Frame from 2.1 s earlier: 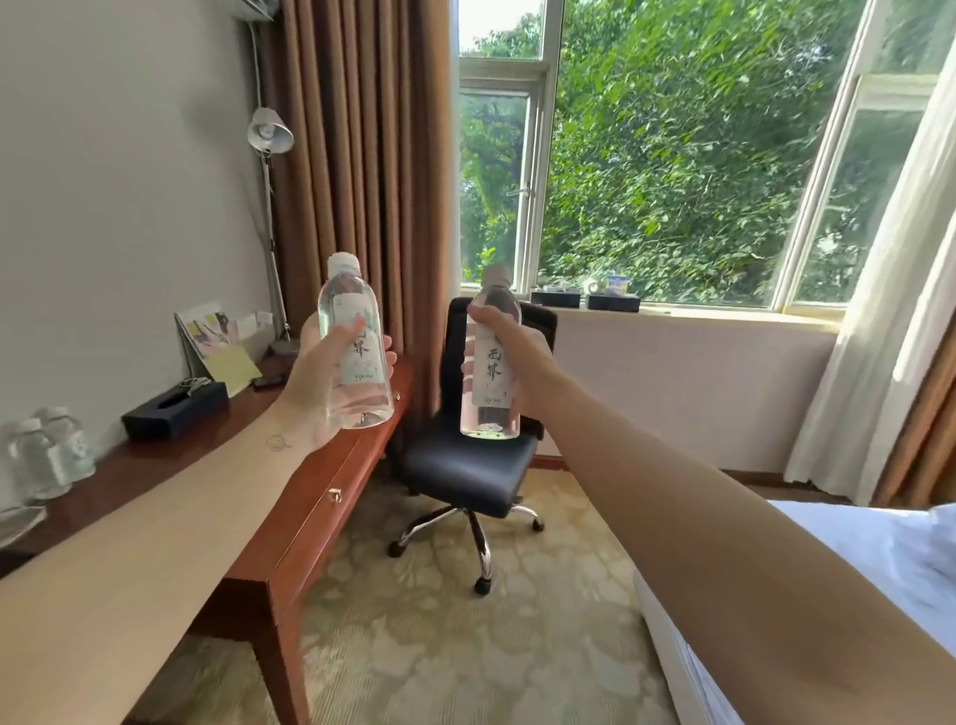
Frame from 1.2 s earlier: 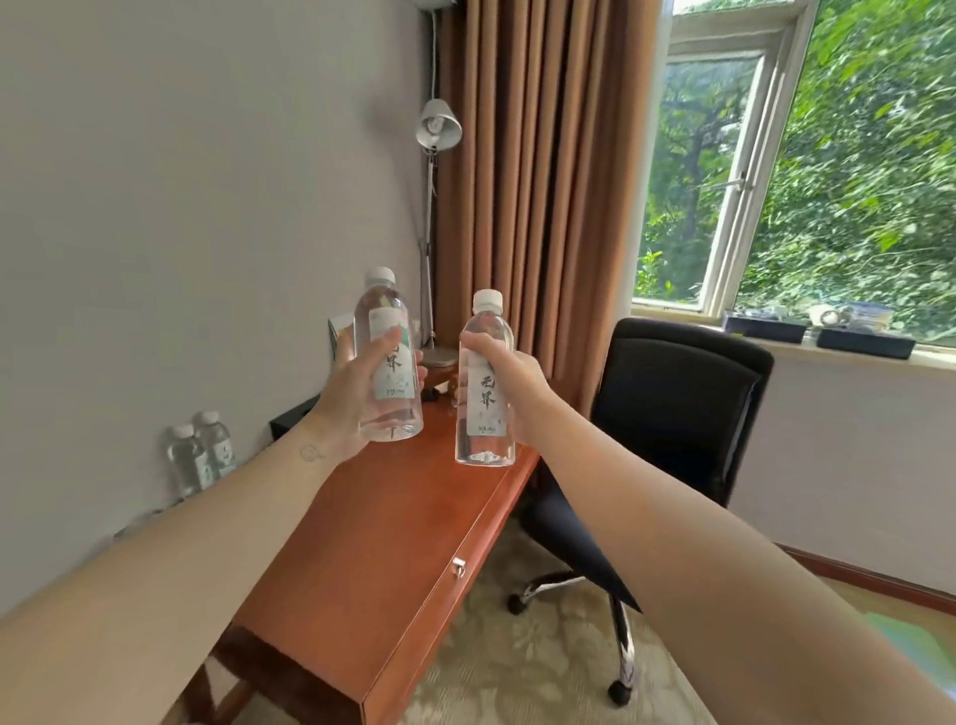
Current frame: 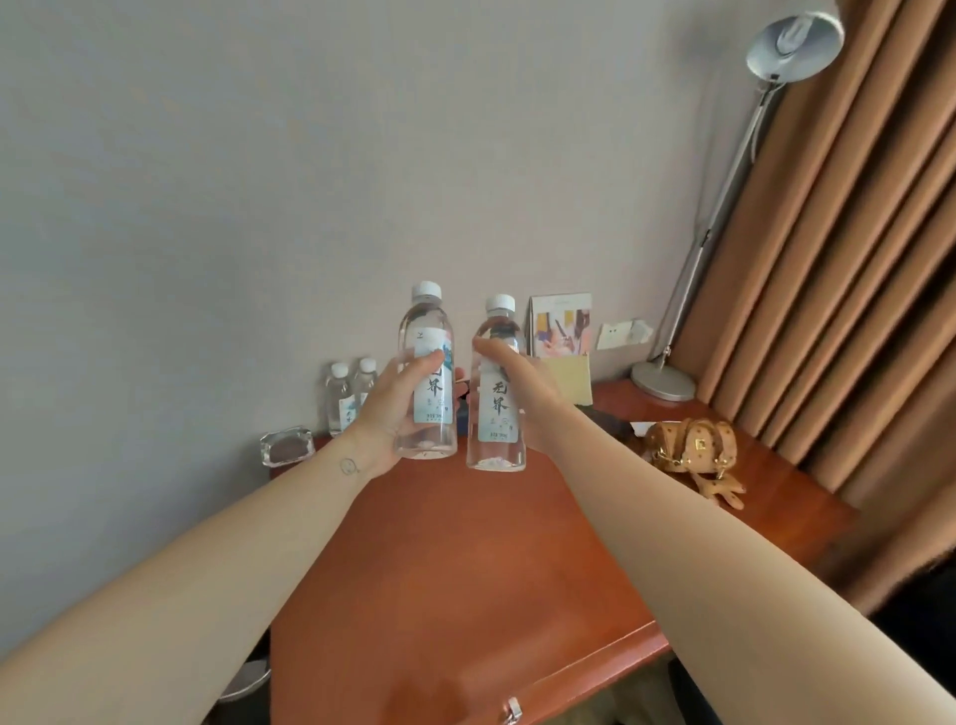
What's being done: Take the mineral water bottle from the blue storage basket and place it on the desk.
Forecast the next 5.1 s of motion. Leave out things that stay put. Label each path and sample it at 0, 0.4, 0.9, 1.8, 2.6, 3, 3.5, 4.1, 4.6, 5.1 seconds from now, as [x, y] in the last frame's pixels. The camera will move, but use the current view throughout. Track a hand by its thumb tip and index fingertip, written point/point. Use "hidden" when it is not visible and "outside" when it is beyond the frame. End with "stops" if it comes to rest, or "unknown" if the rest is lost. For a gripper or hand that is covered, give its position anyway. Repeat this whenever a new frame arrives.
clear water bottle with white cap: [427, 377] [392, 346] [378, 376] [402, 379] [400, 379] [396, 375] [396, 375] [396, 375] [396, 375] hidden
clear water bottle with white cap: [497, 389] [436, 356] [413, 373] [426, 386] [417, 385] [416, 384] [417, 386] [418, 376] [419, 355] hidden
left hand: [442, 354]/[446, 360] [403, 334]/[403, 339] [393, 378]/[372, 367] [406, 392]/[398, 372] [384, 386]/[390, 360] [375, 381]/[368, 354] [365, 377]/[357, 360] [364, 375]/[354, 344] [241, 393]/[195, 334] outside
right hand: [470, 349]/[474, 368] [413, 330]/[413, 343] [391, 359]/[403, 360] [418, 389]/[419, 373] [407, 389]/[412, 374] [408, 388]/[422, 371] [409, 390]/[424, 376] [402, 367]/[427, 358] [296, 349]/[300, 325] outside

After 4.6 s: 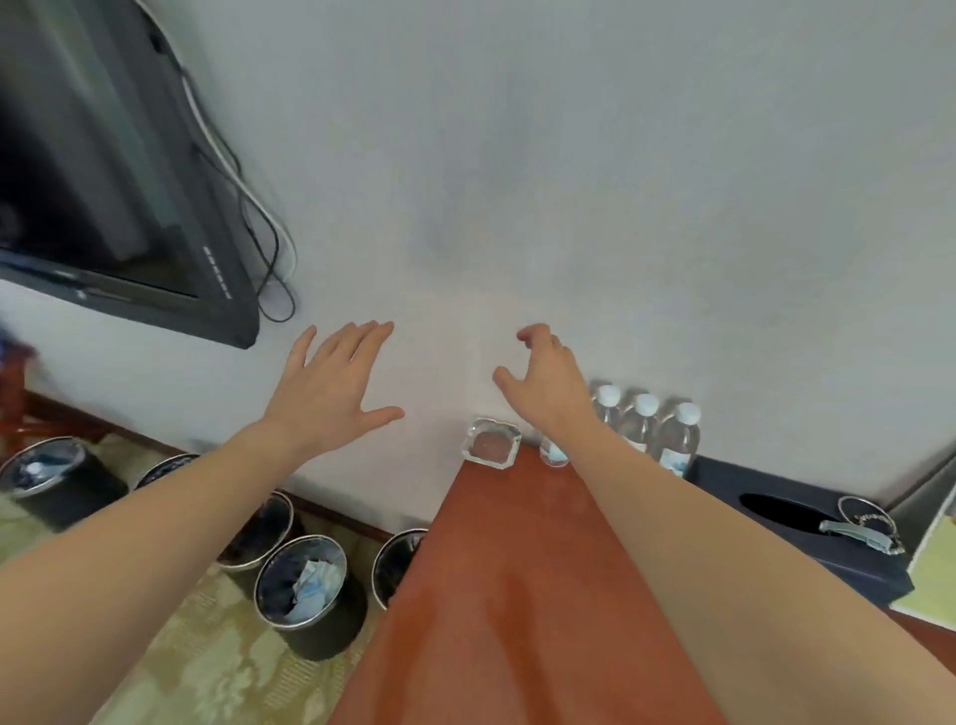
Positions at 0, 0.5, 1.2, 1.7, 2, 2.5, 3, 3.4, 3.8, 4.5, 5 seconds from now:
left hand: [405, 407]/[387, 320] outside outside outside outside outside outside outside outside outside outside
right hand: [496, 368]/[521, 333] outside outside outside outside outside outside outside outside outside outside

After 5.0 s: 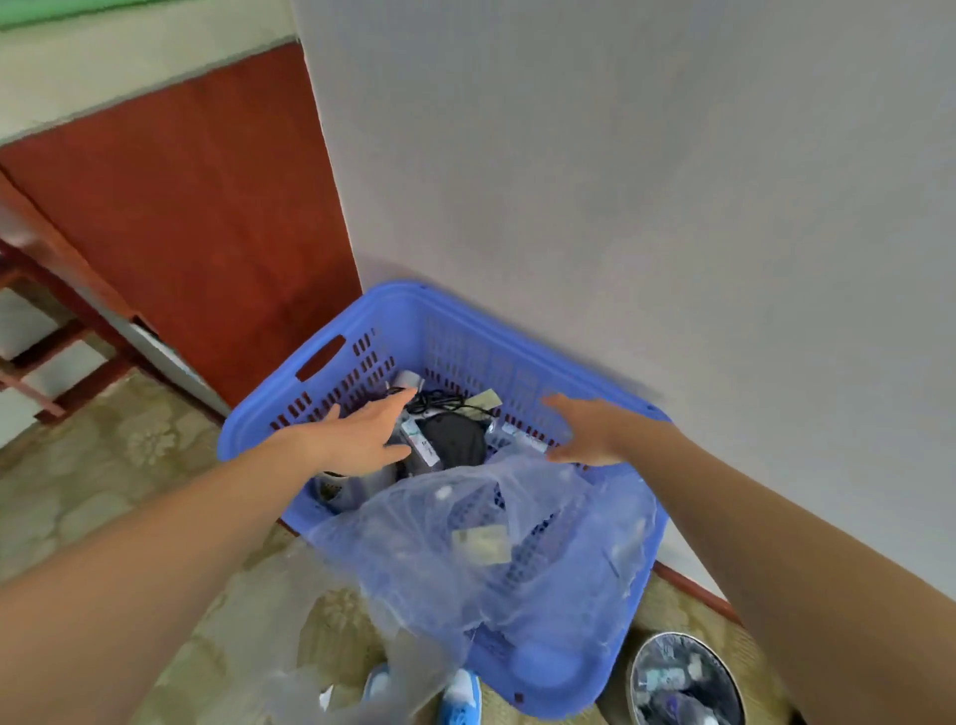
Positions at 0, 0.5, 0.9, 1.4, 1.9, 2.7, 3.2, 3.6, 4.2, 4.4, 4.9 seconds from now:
clear water bottle with white cap: [418, 441] [418, 441] [418, 441] [420, 454] [418, 457] [433, 443] [453, 369] [507, 353] outside hidden hidden
clear water bottle with white cap: [521, 439] [521, 439] [521, 439] [526, 452] [525, 466] [512, 443] [547, 362] [658, 372] hidden hidden hidden
left hand: [408, 444]/[413, 383] [412, 419]/[437, 379] [418, 432]/[437, 412] [414, 445]/[436, 437] [409, 456]/[437, 447] [426, 466]/[446, 439] [466, 392]/[469, 376] [512, 323]/[538, 353] outside unknown
right hand: [546, 452]/[545, 390] [515, 452]/[521, 423] [503, 447]/[510, 424] [508, 450]/[525, 430] [503, 448]/[513, 424] [486, 441]/[512, 415] [534, 340]/[569, 350] [668, 395]/[687, 412] unknown

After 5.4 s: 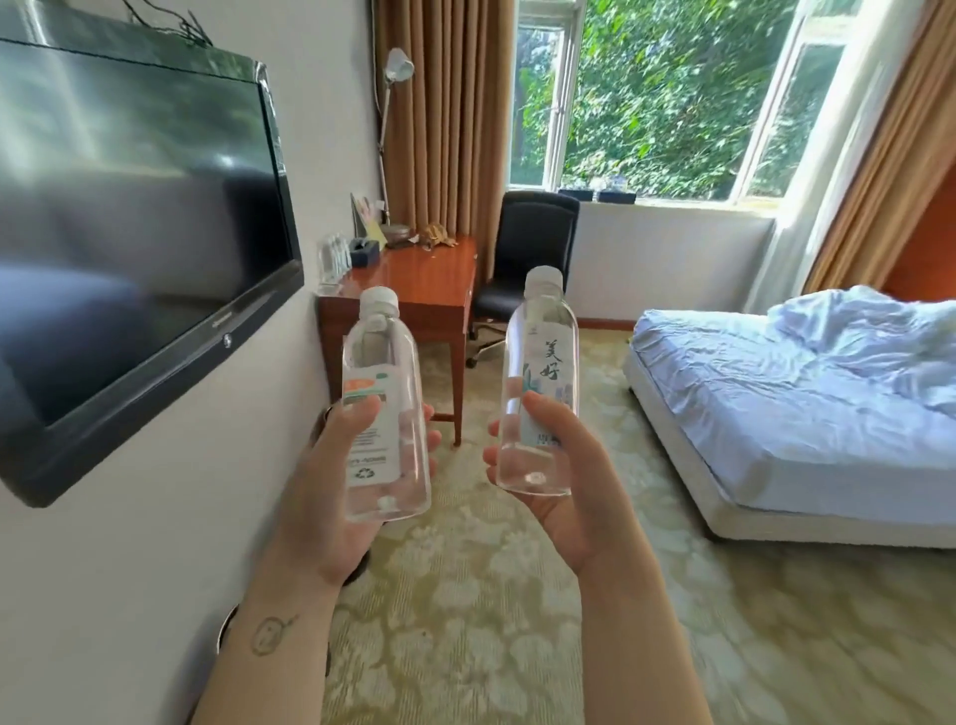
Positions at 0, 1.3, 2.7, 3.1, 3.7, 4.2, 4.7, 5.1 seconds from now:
clear water bottle with white cap: [384, 413] [561, 291] [487, 221] [503, 206] [490, 197] [468, 182] [457, 180] [459, 179]
clear water bottle with white cap: [539, 389] [632, 285] [528, 216] [538, 202] [522, 193] [493, 180] [479, 177] [476, 173]
left hand: [381, 404]/[411, 385] [567, 282]/[569, 282] [489, 212]/[490, 217] [505, 199]/[504, 202] [494, 190]/[490, 195] [471, 177]/[468, 180] [462, 175]/[456, 178] [465, 173]/[455, 177]
right hand: [514, 406]/[503, 392] [625, 289]/[607, 295] [520, 218]/[516, 224] [533, 203]/[527, 206] [519, 194]/[513, 198] [489, 180]/[485, 185] [478, 178]/[471, 182] [479, 174]/[469, 178]

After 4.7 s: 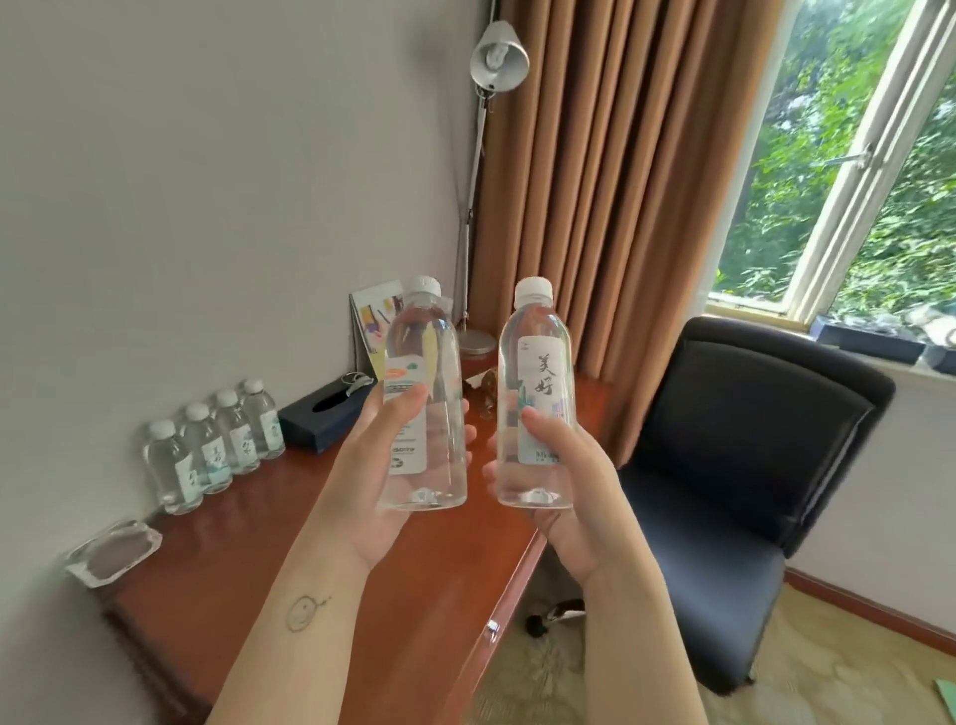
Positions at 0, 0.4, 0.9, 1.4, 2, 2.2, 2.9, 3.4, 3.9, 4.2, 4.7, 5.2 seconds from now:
clear water bottle with white cap: [421, 401] [493, 358] [469, 354] [380, 345] [246, 402] [218, 418] [188, 468] [197, 486] [186, 482] [183, 481] [191, 461] [208, 460]
clear water bottle with white cap: [535, 401] [576, 338] [532, 334] [426, 320] [294, 377] [269, 396] [229, 447] [232, 457] [220, 460] [220, 463] [222, 455] [222, 455]
left hand: [428, 395]/[441, 377] [501, 350]/[484, 344] [474, 349]/[448, 350] [385, 344]/[368, 345] [268, 404]/[221, 404] [249, 419]/[208, 423] [220, 469]/[161, 481] [232, 500]/[171, 490] [218, 496]/[170, 489] [216, 495]/[168, 489] [229, 471]/[140, 463] [222, 446]/[198, 419]
right hand: [511, 424]/[507, 400] [564, 361]/[536, 352] [523, 355]/[493, 357] [419, 337]/[401, 343] [291, 398]/[279, 392] [268, 419]/[261, 407] [234, 477]/[222, 450] [238, 484]/[228, 465] [232, 485]/[220, 464] [233, 486]/[228, 465] [250, 438]/[252, 423] [248, 393]/[242, 383]

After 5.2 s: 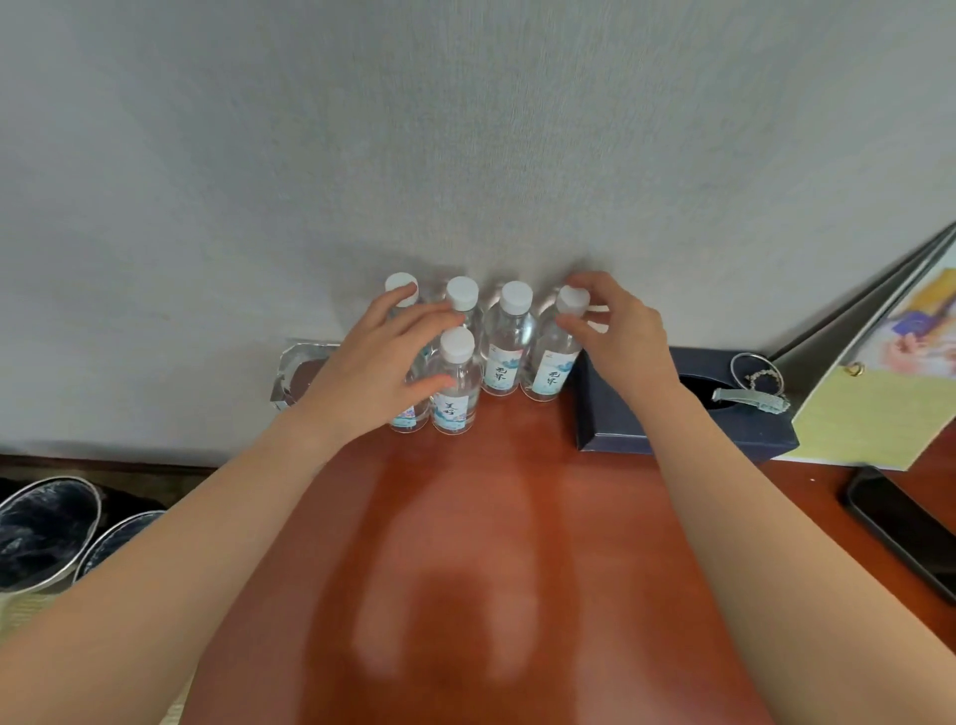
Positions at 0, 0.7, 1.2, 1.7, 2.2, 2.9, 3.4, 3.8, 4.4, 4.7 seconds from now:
clear water bottle with white cap: [557, 348] [510, 396] [505, 391] [509, 389] [505, 389] [508, 389] [502, 394] [502, 394] [509, 386] [510, 385]
clear water bottle with white cap: [406, 404] [406, 404] [406, 404] [402, 382] stops
left hand: [451, 381]/[456, 314] [449, 373]/[459, 316] [448, 375]/[452, 307] [429, 412]/[368, 309] [412, 426]/[387, 323] [428, 419]/[382, 332] [416, 423]/[384, 335] stops
right hand: [559, 315]/[567, 288] [528, 362]/[521, 333] [513, 354]/[515, 323] [484, 412]/[550, 319] [480, 423]/[538, 320] [477, 412]/[533, 324] [438, 352]/[463, 313] [449, 353]/[449, 325] [513, 368]/[503, 341] [492, 368]/[488, 315]

